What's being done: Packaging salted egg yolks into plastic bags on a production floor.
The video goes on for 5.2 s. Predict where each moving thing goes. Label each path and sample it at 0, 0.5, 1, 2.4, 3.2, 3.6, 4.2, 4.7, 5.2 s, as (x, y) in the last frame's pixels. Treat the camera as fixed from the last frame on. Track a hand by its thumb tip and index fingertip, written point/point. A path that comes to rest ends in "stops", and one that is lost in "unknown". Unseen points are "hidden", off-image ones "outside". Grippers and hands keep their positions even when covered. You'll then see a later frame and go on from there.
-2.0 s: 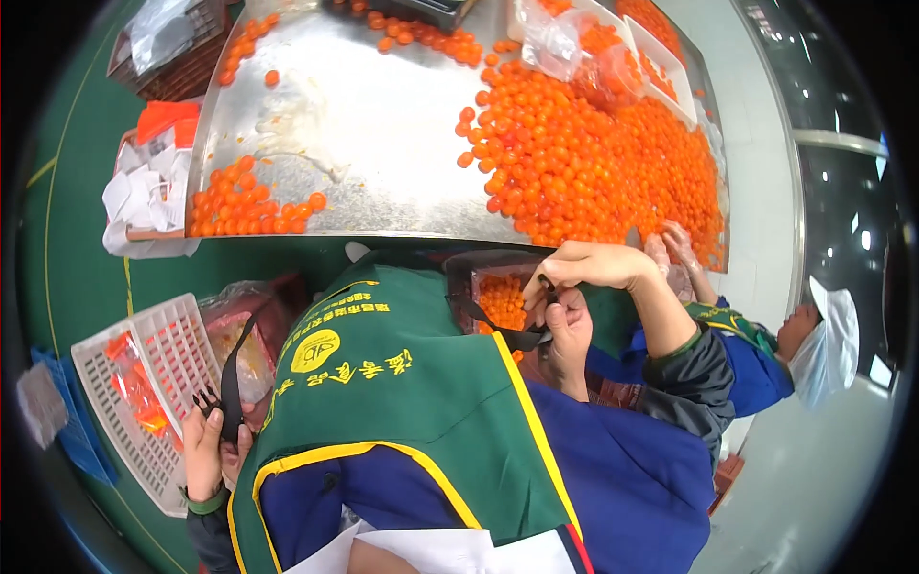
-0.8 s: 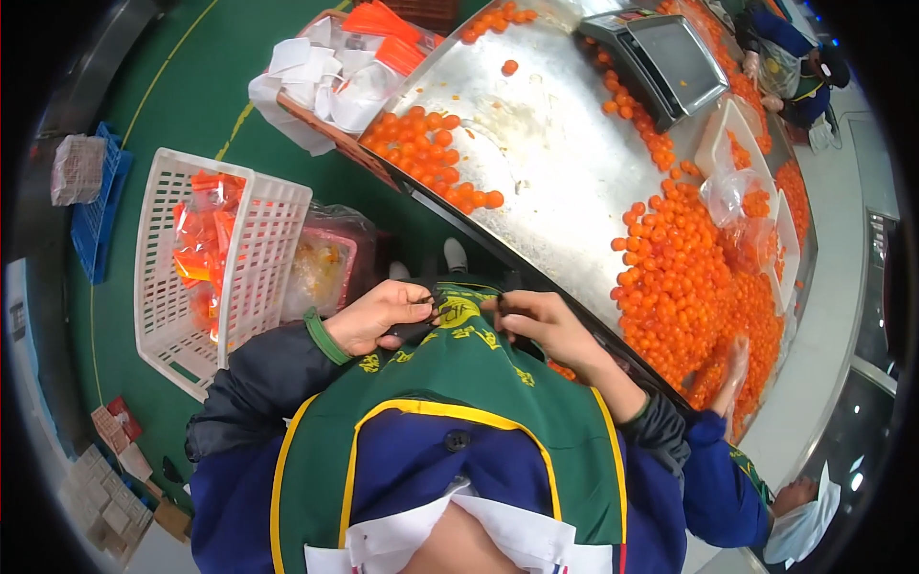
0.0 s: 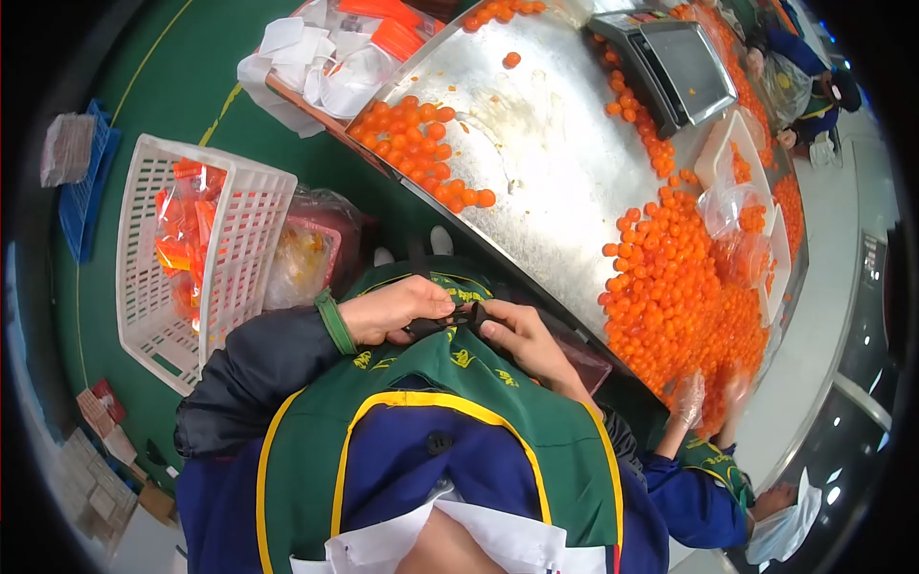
white cap: (350, 80) (350, 80) (350, 80) (350, 80) (350, 80) (350, 80) (350, 80) (280, 5) (474, 257)
left hand: (453, 303)/(450, 320) (444, 314)/(439, 330) (445, 316)/(436, 333) (454, 292)/(450, 309) (455, 316)/(452, 303) (339, 90)/(333, 81) (310, 79)/(291, 72) outside (369, 122)/(388, 76)
right hand: (479, 326)/(468, 318) (467, 336)/(459, 330) (461, 344)/(447, 334) (454, 328)/(455, 259) (462, 331)/(457, 270) (495, 305)/(494, 279) (536, 289)/(534, 273) (470, 112)/(485, 51) (543, 306)/(544, 265)

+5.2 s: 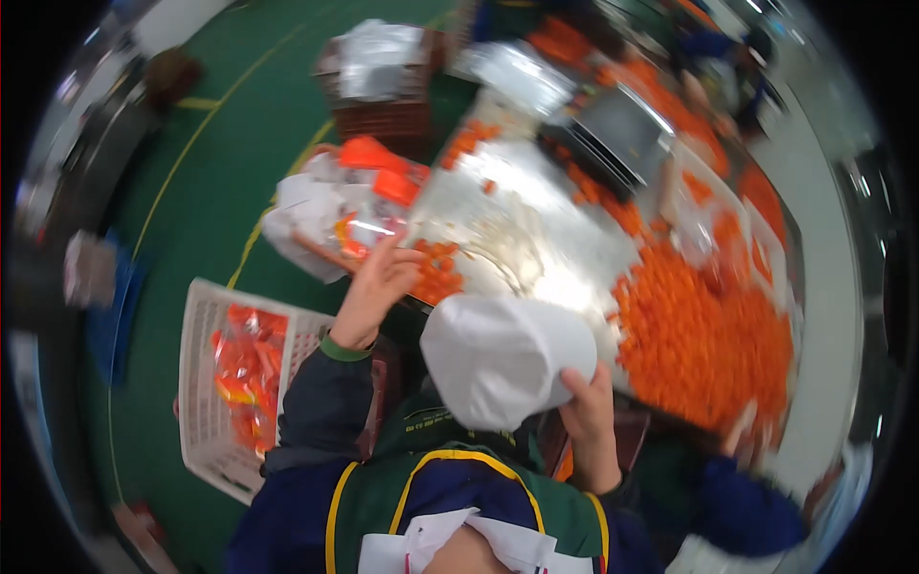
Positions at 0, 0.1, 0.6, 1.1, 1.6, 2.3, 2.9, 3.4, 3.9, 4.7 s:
white cap: (503, 359) (532, 364) (554, 430) (531, 547) outside outside outside outside outside (663, 550)
left hand: (410, 274)/(411, 236) (421, 273)/(433, 255) (576, 404)/(592, 425) (588, 551)/(568, 568) outside outside (670, 522)/(671, 516) (676, 526)/(677, 522) (678, 526)/(674, 522) (698, 559)/(696, 557)
right hand: (560, 374)/(553, 346) (576, 386)/(571, 357) (562, 489)/(593, 473) outside/(538, 569) outside outside outside outside outside (673, 560)/(671, 553)

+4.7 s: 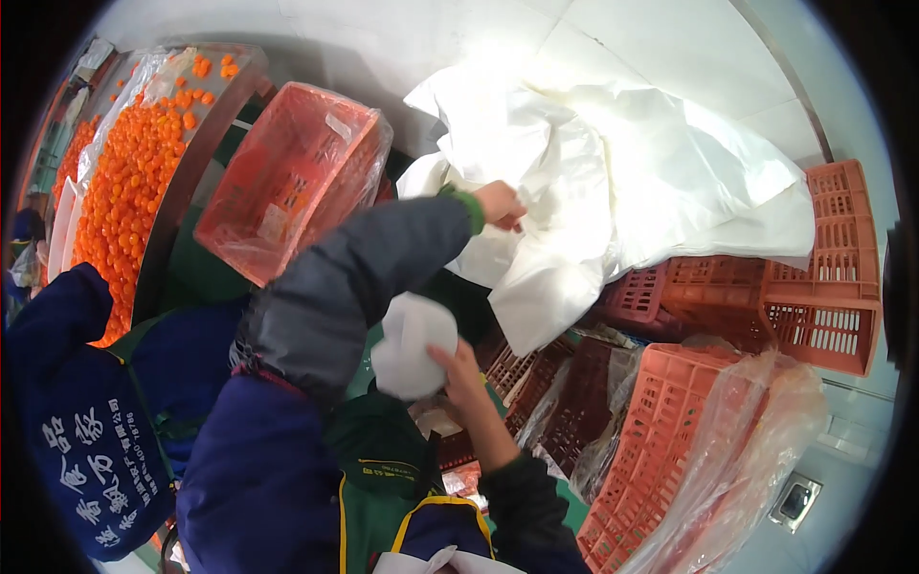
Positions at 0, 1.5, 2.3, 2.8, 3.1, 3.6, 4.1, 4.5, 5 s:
large white plastic sheet: (589, 187) (561, 184) (561, 184) (561, 184) (561, 184) (561, 184) hidden hidden hidden
left hand: (523, 212)/(513, 217) (407, 436)/(410, 436) outside outside outside (154, 541)/(156, 542) (142, 520)/(140, 519) (141, 521)/(137, 518) (142, 534)/(139, 531)
right hand: (432, 345)/(431, 328) (439, 460)/(429, 455) (447, 505)/(445, 504) (290, 515)/(291, 515) (186, 526)/(188, 525) (134, 492)/(136, 488) (136, 510)/(140, 502) (105, 492)/(109, 487) (143, 522)/(135, 517)

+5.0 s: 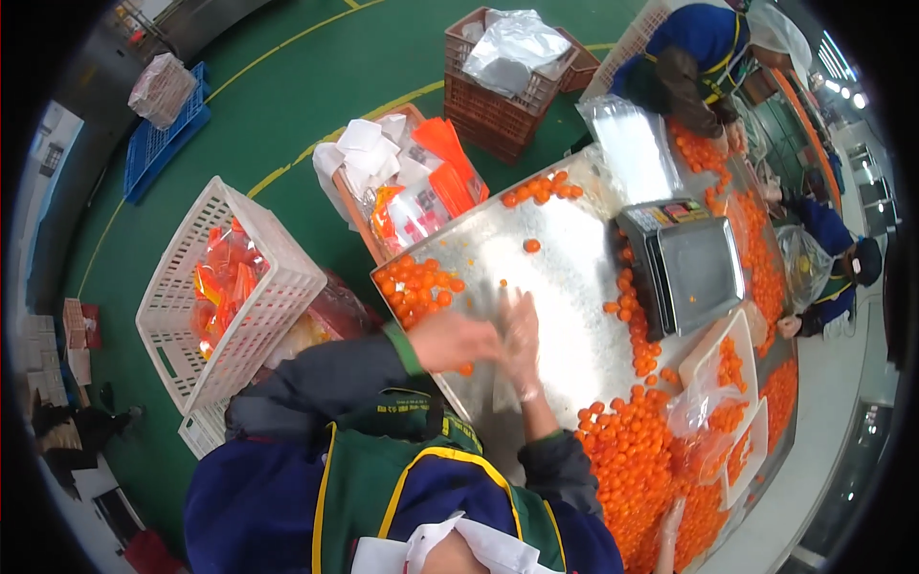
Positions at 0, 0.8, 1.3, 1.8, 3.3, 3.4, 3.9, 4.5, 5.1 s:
clear bag with orange trim: hidden hidden (398, 205) (323, 280) (334, 360) (333, 362) (379, 289) (377, 320) (354, 321)
handful of egg yolks: hidden hidden (555, 293) (525, 259) (512, 332) (510, 328) (471, 342) (414, 350) hidden
left hand: (475, 341)/(484, 334) (442, 216)/(441, 217) (389, 171)/(383, 184) (342, 293)/(338, 285) (322, 353)/(325, 352) (322, 354)/(327, 353) (422, 337)/(411, 301) (407, 358)/(410, 308) (343, 333)/(349, 285)
right hand: (487, 334)/(502, 303) (488, 277)/(485, 259) (577, 283)/(565, 273) (526, 255)/(528, 251) (549, 325)/(532, 296) (549, 326)/(532, 296) (514, 322)/(475, 304) (429, 343)/(412, 327) (475, 300)/(476, 293)

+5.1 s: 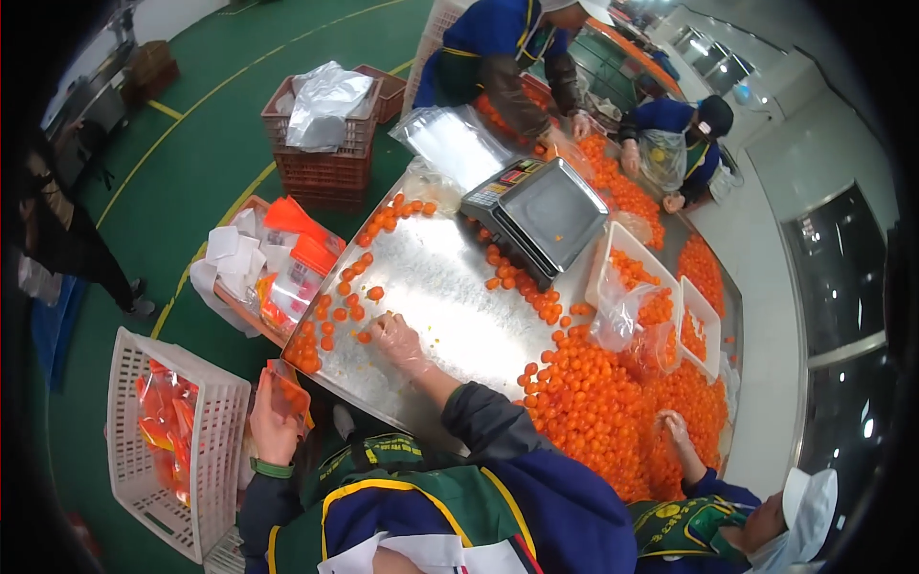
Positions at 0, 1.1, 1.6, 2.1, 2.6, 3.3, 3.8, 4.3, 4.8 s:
clear bag with orange trim: (289, 397) (294, 401) (302, 399) (305, 411) (316, 397) (335, 392) (312, 407) stops
handful of egg yolks: (378, 330) (403, 348) (358, 300) (387, 332) (386, 351) (353, 398) hidden hidden hidden
handful of egg yolks: hidden hidden hidden hidden hidden hidden hidden (373, 270) (381, 291)
left hand: (286, 413)/(270, 368) (285, 417)/(276, 372) (292, 420)/(279, 373) (297, 428)/(284, 385) (303, 414)/(295, 368) (336, 414)/(321, 371) (305, 432)/(287, 386) (299, 428)/(282, 380) (303, 434)/(287, 387)
right hand: (380, 335)/(378, 329) (402, 328)/(400, 325) (352, 307)/(354, 298) (369, 323)/(369, 321) (412, 325)/(377, 321) (365, 359)/(336, 383) (397, 269)/(398, 263) (366, 267)/(359, 264) (372, 295)/(371, 289)

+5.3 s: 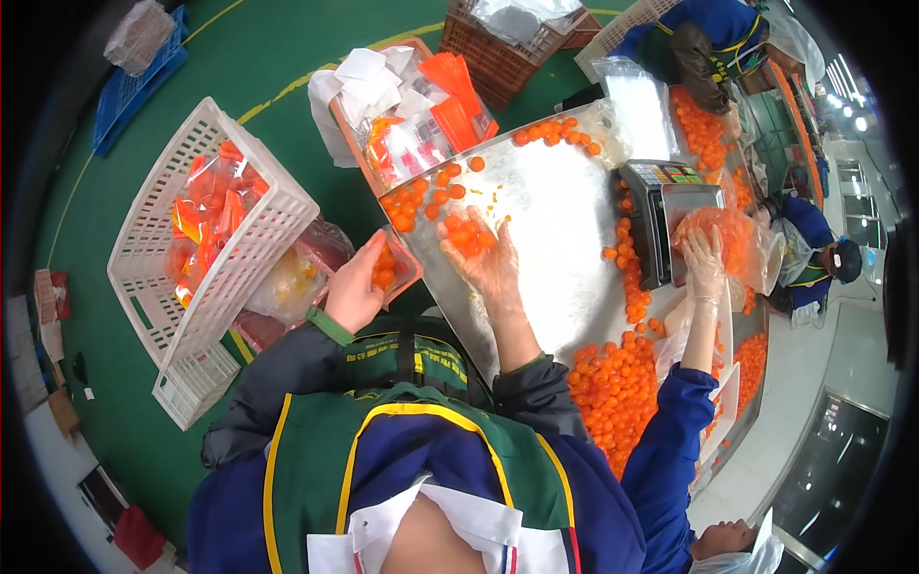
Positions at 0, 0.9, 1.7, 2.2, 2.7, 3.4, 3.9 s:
clear bag with orange trim: (393, 267) (380, 261) (375, 265) (374, 269) (384, 262) (394, 263) (250, 295)
handful of egg yolks: hidden (457, 183) (492, 205) (448, 209) (463, 231) (401, 273) hidden
left hand: (369, 285)/(379, 232) (360, 283)/(368, 227) (351, 290)/(360, 237) (350, 293)/(359, 239) (363, 281)/(369, 232) (385, 286)/(390, 235) (207, 292)/(213, 278)
right hand: (507, 219)/(469, 208) (455, 185)/(454, 167) (495, 186)/(494, 180) (446, 206)/(447, 199) (499, 210)/(465, 200) (436, 243)/(401, 249) (535, 240)/(522, 237)

